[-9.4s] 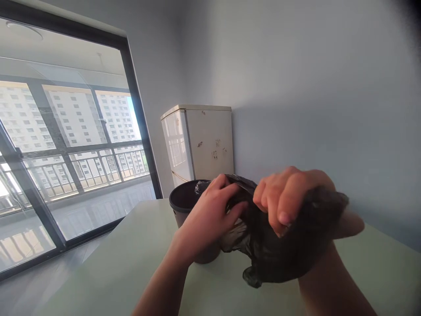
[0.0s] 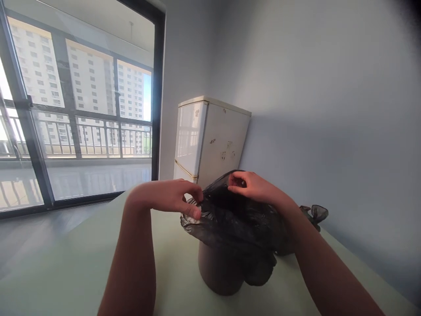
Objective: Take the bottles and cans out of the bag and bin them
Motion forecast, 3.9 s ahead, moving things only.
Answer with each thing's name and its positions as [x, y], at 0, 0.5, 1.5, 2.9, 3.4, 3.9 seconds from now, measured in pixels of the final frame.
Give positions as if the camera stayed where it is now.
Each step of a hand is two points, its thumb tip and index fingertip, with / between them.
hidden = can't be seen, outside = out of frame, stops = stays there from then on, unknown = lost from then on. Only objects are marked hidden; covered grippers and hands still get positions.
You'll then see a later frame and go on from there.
black plastic bin liner: [236, 224] [233, 228] [227, 227] [217, 217] stops
small brown waste bin: [224, 252] [224, 252] [222, 256] [214, 240] stops
left hand: [205, 217]/[202, 207] [214, 197]/[205, 204] [215, 191]/[229, 188] [204, 185]/[211, 186] [208, 184]/[205, 191] [210, 175]/[213, 177]
right hand: [228, 187]/[232, 189] [231, 191]/[229, 194] [264, 236]/[260, 239] [257, 247]/[262, 257] [256, 242]/[237, 226] [259, 270]/[255, 275]

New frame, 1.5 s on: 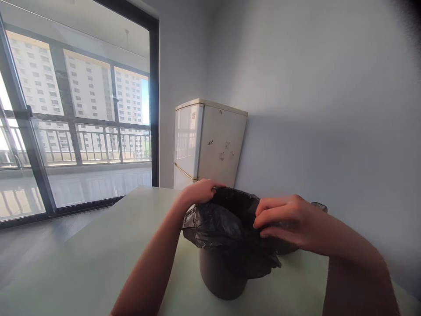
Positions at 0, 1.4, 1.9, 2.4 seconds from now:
black plastic bin liner: [227, 226] [217, 217] stops
small brown waste bin: [224, 255] [215, 240] stops
left hand: [215, 192]/[228, 188] [204, 186]/[211, 186] [208, 185]/[205, 192] [209, 176]/[213, 177]
right hand: [262, 233]/[258, 236] [256, 244]/[261, 253] [255, 239]/[237, 225] [259, 266]/[255, 271]

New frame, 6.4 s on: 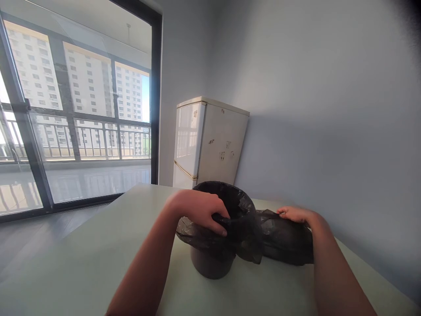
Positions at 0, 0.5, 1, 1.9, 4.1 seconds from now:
black plastic bin liner: [222, 221] [222, 222] [223, 222] [221, 219] [270, 196]
filled black plastic bag: hidden [283, 237] [283, 234] [290, 201] [253, 266]

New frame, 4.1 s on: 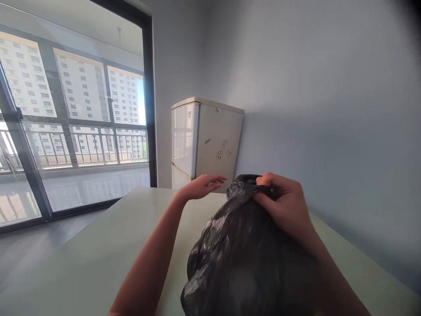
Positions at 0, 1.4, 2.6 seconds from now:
filled black plastic bag: [247, 263] [210, 227] [225, 228]
right hand: [251, 189]/[266, 198] [233, 211]/[231, 211] [253, 178]/[250, 181]

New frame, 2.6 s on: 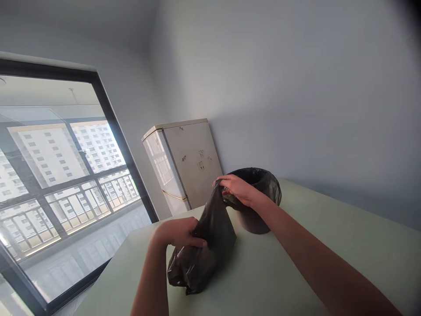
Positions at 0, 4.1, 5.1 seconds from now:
filled black plastic bag: [205, 246] [208, 275] [205, 276]
left hand: [207, 248]/[199, 247] [186, 219]/[168, 231] [181, 201]/[183, 189]

